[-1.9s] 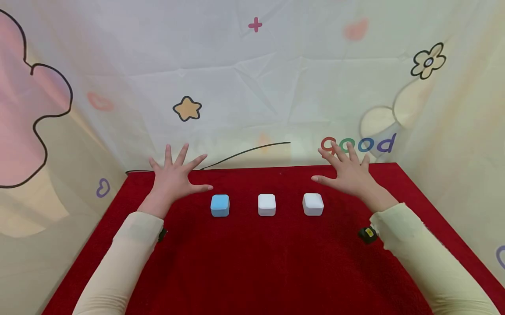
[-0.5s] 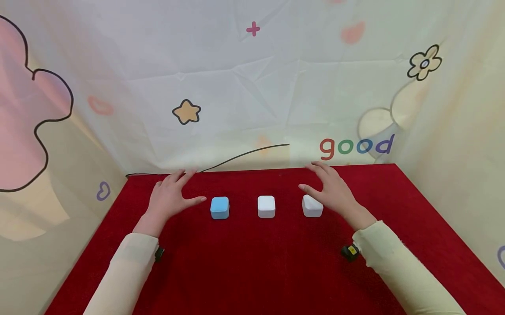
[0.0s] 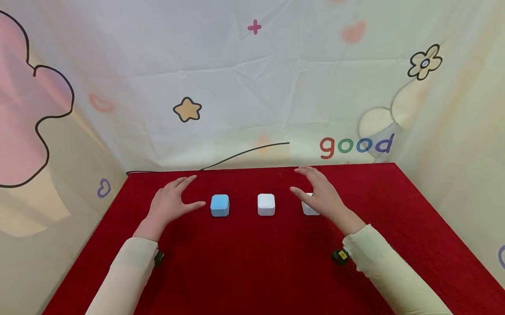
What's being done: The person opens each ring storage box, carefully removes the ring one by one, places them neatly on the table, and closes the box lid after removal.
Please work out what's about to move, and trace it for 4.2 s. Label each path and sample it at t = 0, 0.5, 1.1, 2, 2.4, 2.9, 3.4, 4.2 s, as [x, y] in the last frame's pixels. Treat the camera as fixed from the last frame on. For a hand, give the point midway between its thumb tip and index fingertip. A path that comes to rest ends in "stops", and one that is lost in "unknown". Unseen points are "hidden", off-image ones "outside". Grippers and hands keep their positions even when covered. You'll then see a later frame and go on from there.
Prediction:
left hand: [205, 187] [208, 192] [213, 193] [216, 199] [219, 200] [220, 202] stops
right hand: [294, 179] [281, 183] [257, 190] [242, 193] [238, 195] [234, 199] stops

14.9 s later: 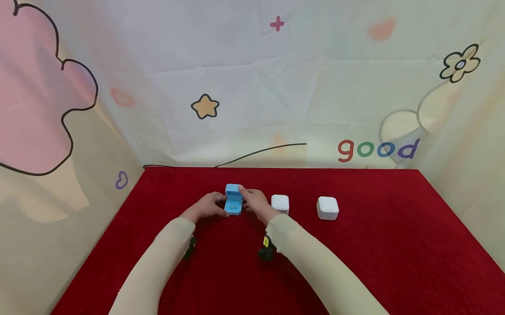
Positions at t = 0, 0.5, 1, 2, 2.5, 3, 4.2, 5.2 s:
right hand: [244, 188] [246, 190] [246, 192] [241, 202] stops

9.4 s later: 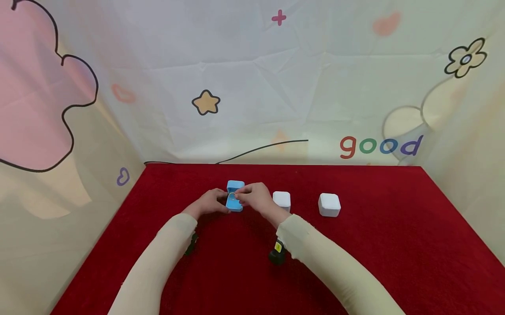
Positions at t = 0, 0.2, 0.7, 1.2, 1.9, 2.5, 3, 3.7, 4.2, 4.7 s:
thin metal ring: [232, 197] [231, 200] [230, 205] [229, 210] [227, 216] [224, 226] [223, 235] [223, 239] stops
right hand: [239, 193] [238, 196] [236, 201] [237, 204] [235, 211] [232, 221] [231, 228] [230, 232] stops

